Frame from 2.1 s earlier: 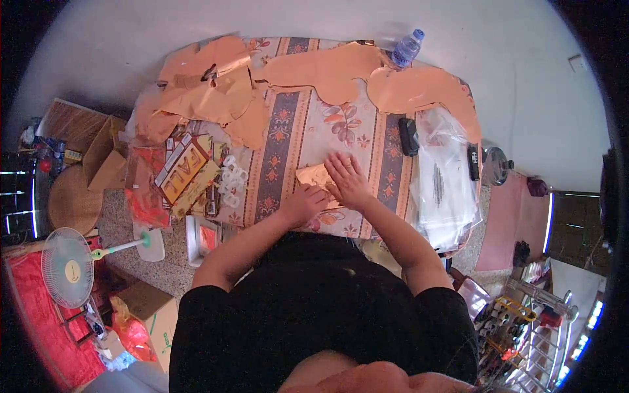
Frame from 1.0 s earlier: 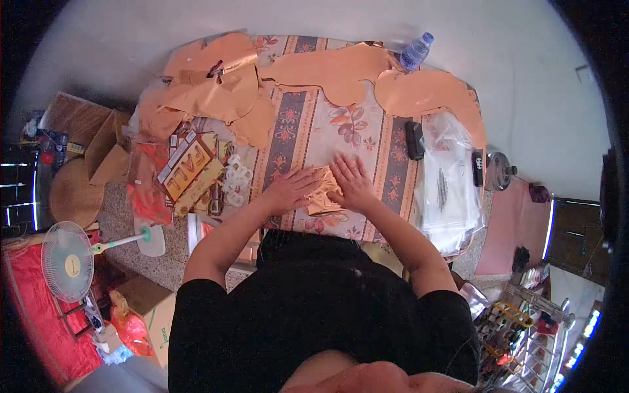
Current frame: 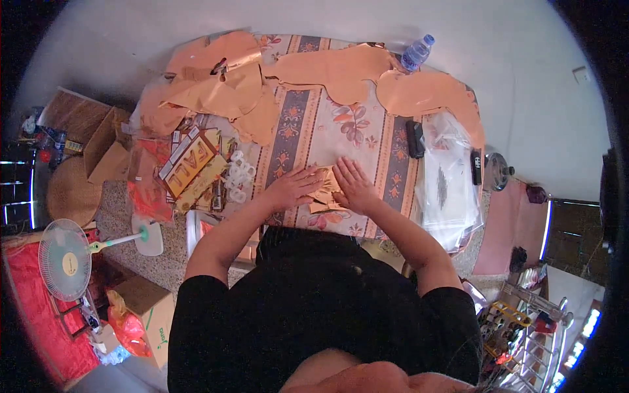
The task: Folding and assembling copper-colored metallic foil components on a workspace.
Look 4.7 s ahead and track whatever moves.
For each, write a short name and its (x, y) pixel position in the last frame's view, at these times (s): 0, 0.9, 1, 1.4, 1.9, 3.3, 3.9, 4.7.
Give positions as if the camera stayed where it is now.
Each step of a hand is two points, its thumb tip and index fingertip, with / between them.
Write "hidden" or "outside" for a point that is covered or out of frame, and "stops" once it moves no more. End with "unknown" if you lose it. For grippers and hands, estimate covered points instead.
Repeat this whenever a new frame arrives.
folded copper foil balloon: (325, 189) (326, 189) (326, 190) (327, 195) (318, 213) (327, 163) (338, 160) (336, 161)
left hand: (310, 203)/(322, 181) (313, 211)/(322, 182) (312, 213)/(322, 182) (315, 222)/(318, 189) (299, 230)/(311, 212) (312, 177)/(318, 176) (249, 168)/(244, 158) (201, 172)/(199, 170)
right hand: (335, 193)/(337, 166) (336, 194)/(337, 166) (335, 195)/(336, 166) (334, 202)/(335, 172) (326, 220)/(326, 190) (333, 176)/(330, 173) (344, 171)/(342, 165) (344, 174)/(343, 169)

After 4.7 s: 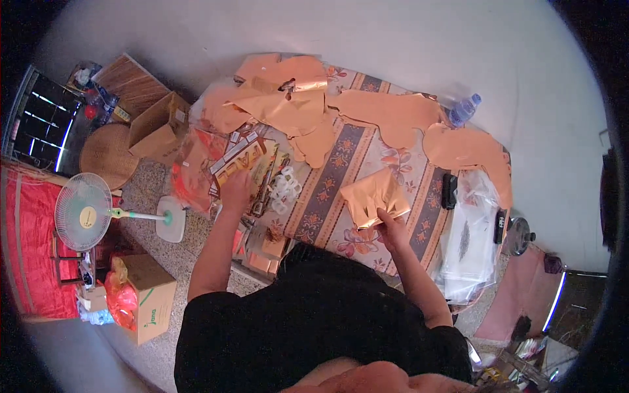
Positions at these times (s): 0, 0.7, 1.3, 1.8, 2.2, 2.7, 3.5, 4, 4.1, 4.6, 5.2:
folded copper foil balloon: (374, 197) (412, 182) (388, 203) (403, 204) (406, 199) (364, 221) (368, 214) stops
FALL printed card with grey back: (243, 164) (298, 166) (365, 179) stops
small white ribbon coil: hidden hidden hidden (296, 160) (362, 216) hidden hidden hidden hidden hidden hidden
left hand: (249, 176)/(247, 174) (259, 147)/(261, 146) (314, 191)/(311, 181) (291, 166)/(292, 162) (354, 220)/(356, 213) (325, 230)/(331, 210) (358, 233)/(366, 210) (358, 233)/(367, 210) (358, 233)/(366, 209) (357, 234)/(366, 207) (356, 231)/(363, 205)
right hand: (379, 210)/(379, 206) (414, 195)/(414, 186) (393, 213)/(393, 210) (406, 215)/(406, 211) (409, 212)/(409, 207) (375, 225)/(376, 231) (378, 218)/(382, 220) (369, 223)/(380, 196) (368, 223)/(379, 195) (380, 212)/(390, 186) (371, 220)/(382, 195)

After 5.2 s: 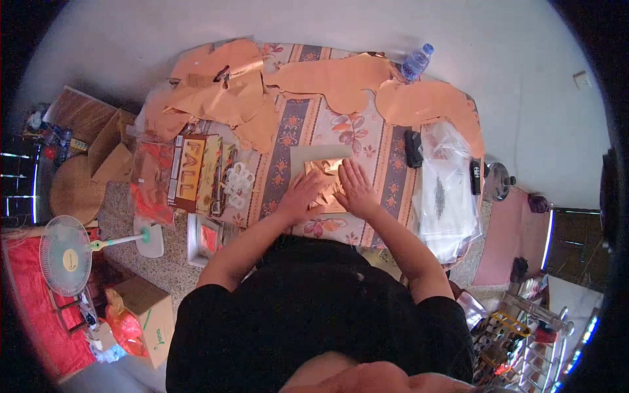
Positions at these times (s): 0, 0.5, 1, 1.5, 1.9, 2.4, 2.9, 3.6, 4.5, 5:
folded copper foil balloon: (327, 186) (326, 185) (326, 184) (325, 184) (330, 175) (329, 167) (330, 183) stops
left hand: (322, 208)/(324, 180) (307, 164)/(306, 156) (308, 156)/(305, 154) (318, 167)/(313, 164) (319, 167)/(314, 159) (327, 205)/(333, 197) (303, 169)/(312, 173) (311, 175)/(308, 174) stops

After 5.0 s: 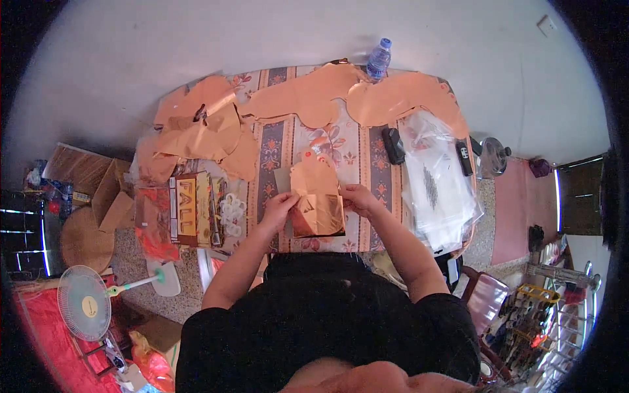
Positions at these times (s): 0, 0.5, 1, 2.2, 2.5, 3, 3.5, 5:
left hand: (297, 195)/(299, 196) (294, 194)/(298, 196) (292, 197)/(298, 197) (298, 204)/(295, 208) (296, 204)/(294, 207) (296, 203)/(290, 196) (314, 232)/(317, 210) (317, 231)/(316, 207)
right hand: (337, 188)/(334, 195) (341, 187)/(333, 192) (336, 190)/(328, 194) (334, 192)/(335, 198) (333, 193)/(332, 196) (332, 194)/(333, 198) (331, 194)/(332, 197) (328, 206)/(337, 208)

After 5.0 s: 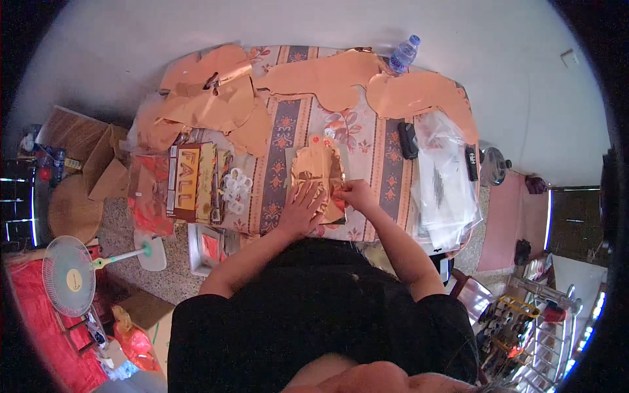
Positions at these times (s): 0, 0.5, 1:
left hand: (321, 216)/(323, 191) (302, 214)/(302, 196) (302, 201)/(294, 198)

